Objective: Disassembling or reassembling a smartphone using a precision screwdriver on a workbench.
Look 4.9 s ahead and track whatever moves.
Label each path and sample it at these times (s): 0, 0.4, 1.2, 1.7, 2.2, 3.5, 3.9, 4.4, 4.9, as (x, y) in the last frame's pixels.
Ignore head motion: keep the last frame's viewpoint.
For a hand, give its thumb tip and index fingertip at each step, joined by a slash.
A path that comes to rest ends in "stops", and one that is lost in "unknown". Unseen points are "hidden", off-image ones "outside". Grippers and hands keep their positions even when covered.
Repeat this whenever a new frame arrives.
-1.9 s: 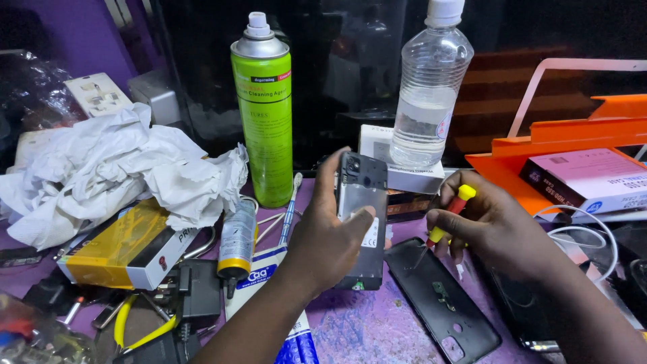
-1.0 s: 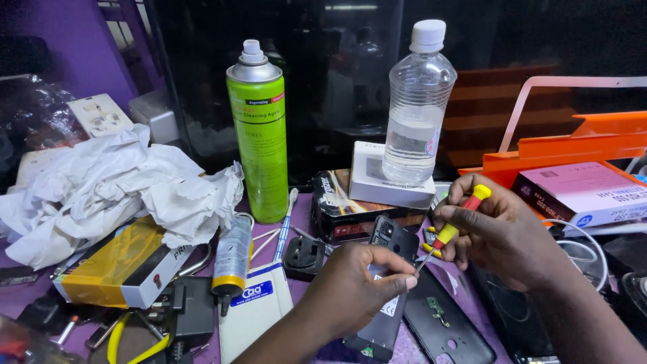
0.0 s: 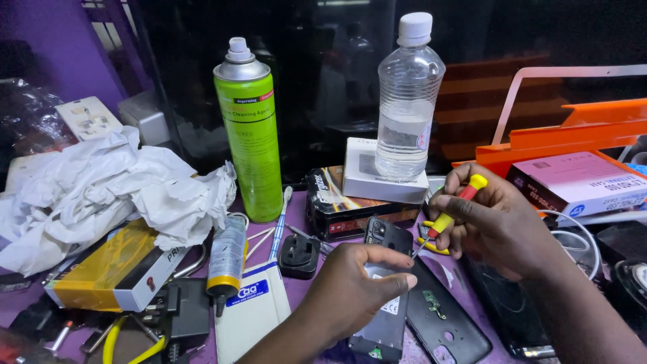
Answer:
smartphone with back cover removed: (382, 289) (382, 284) (377, 279) (372, 271) (371, 235) (344, 220) (344, 221) (332, 215) (325, 210)
red and yellow precision screwdriver: (450, 211) (448, 216) (450, 211) (456, 207) (468, 195) (417, 234) (414, 236) (403, 239) (396, 245)
left hand: (414, 279)/(413, 266) (413, 267)/(411, 265) (403, 258)/(403, 252) (401, 265)/(400, 237) (375, 238)/(365, 195) (317, 188)/(366, 194) (317, 188)/(365, 194) (316, 188)/(352, 190) (302, 186)/(344, 184)
right hand: (443, 200)/(445, 192) (441, 202)/(446, 194) (443, 206)/(450, 193) (451, 201)/(458, 188) (470, 188)/(479, 177) (416, 246)/(438, 231) (412, 251)/(431, 232) (407, 241)/(405, 250) (410, 238)/(425, 277)

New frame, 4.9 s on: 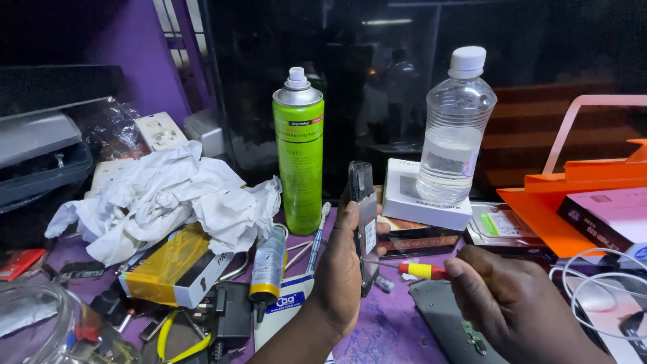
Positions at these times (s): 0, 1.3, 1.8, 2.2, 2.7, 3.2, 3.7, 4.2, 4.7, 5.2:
smartphone with back cover removed: (365, 230) (368, 233) (364, 230) (360, 227) (366, 234) (384, 248) (398, 272) (405, 293) (402, 284) (401, 283)
red and yellow precision screwdriver: (435, 271) (434, 270) (431, 270) (429, 270) (493, 241) (503, 308) (537, 283) (505, 221) (497, 228) (497, 230)
left hand: (346, 206)/(384, 205) (349, 211)/(385, 210) (345, 209)/(385, 208) (349, 207)/(375, 192) (372, 215)/(382, 208) (396, 224)/(400, 220) (406, 255)/(376, 186) (426, 278)/(434, 255) (425, 254)/(429, 249) (425, 253)/(429, 253)
right hand: (450, 265)/(465, 307) (448, 262)/(455, 301) (445, 265)/(439, 292) (435, 276)/(435, 278) (489, 238)/(493, 240) (497, 279)/(509, 308) (537, 257)/(532, 280) (520, 188)/(518, 213) (512, 198)/(500, 224) (510, 201)/(499, 223)

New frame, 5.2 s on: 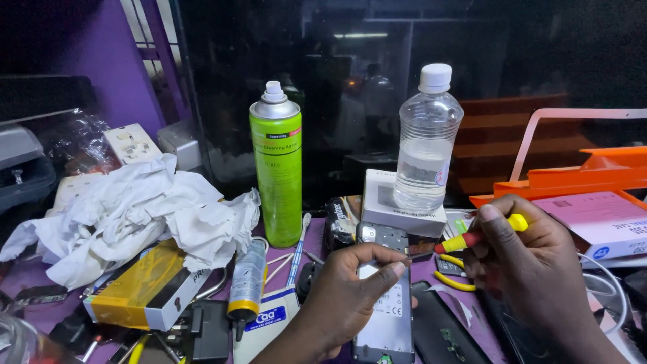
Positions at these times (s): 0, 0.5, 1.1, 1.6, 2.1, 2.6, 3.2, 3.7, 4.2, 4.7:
smartphone with back cover removed: (382, 294) (381, 292) (382, 271) (331, 229) stops
red and yellow precision screwdriver: (472, 239) (471, 242) (493, 234) (445, 257) (430, 276) (427, 277) (428, 278) (425, 280) (425, 282) (422, 285)
left hand: (404, 263)/(408, 263) (405, 268)/(411, 264) (388, 264)/(334, 197) (321, 206)/(351, 201) (313, 204)/(357, 206) (312, 205)/(357, 214) stops
right hand: (483, 210)/(473, 232) (482, 217)/(478, 234) (523, 198)/(503, 219) (450, 259)/(451, 250) (426, 288)/(437, 275) (424, 289)/(432, 278) (425, 290)/(433, 279) (422, 294)/(435, 282) (424, 294)/(436, 282) (420, 300)/(436, 282)

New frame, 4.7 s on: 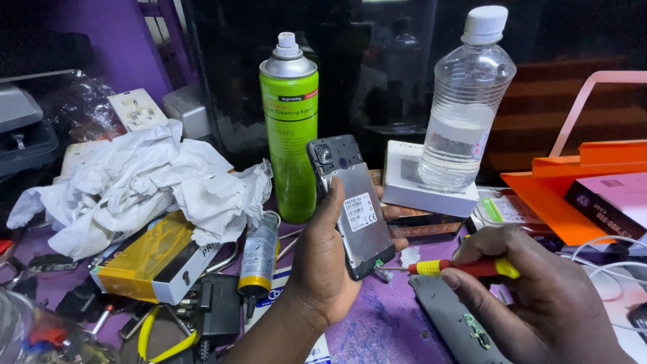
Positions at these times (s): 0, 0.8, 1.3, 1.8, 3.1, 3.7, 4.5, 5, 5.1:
smartphone with back cover removed: (352, 207) (351, 209) (351, 209) (363, 205) (402, 210) (399, 225) (429, 236) (435, 246) (433, 248)
red and yellow precision screwdriver: (451, 267) (448, 270) (519, 229) (530, 229) (478, 254) (494, 244) (504, 234) stops
left hand: (332, 180)/(383, 191) (333, 183)/(381, 192) (382, 217)/(382, 199) (399, 247)/(379, 191) (407, 216)/(412, 200) (411, 252)/(432, 248) (449, 284)/(449, 266) (452, 287)/(451, 272) (448, 287)/(451, 273)
right hand: (448, 283)/(466, 265) (448, 269)/(459, 276) (527, 192)/(534, 206) (527, 222)/(532, 204) (473, 247)/(480, 238) (493, 234)/(496, 224) (503, 220)/(511, 216) (502, 221)/(506, 213) (502, 221)/(504, 214)

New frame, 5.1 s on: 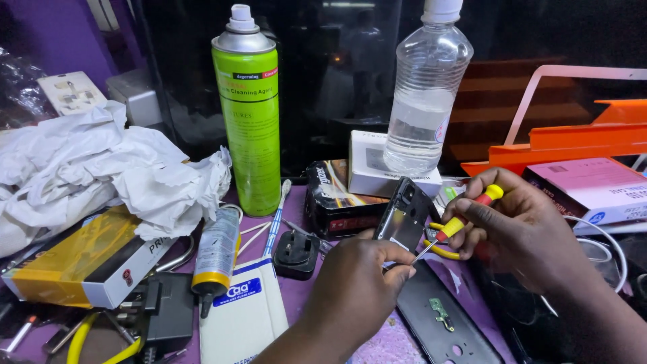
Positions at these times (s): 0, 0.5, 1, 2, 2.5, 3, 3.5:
smartphone with back cover removed: (397, 235) (398, 239) (397, 241) (395, 247) (399, 258) stops
red and yellow precision screwdriver: (462, 219) (465, 220) (468, 219) (473, 218) (471, 216) (474, 216) (481, 218)
left hand: (413, 273)/(415, 259) (410, 268)/(416, 258) (411, 263)/(414, 254) (423, 261)/(415, 267) (413, 249)/(420, 267) (410, 238)/(426, 261) (407, 255)/(422, 261)
right hand: (462, 206)/(464, 198) (463, 205)/(469, 198) (466, 205)/(475, 201) (468, 205)/(480, 198) (467, 205)/(481, 198) (471, 202)/(483, 197) (478, 204)/(487, 197)

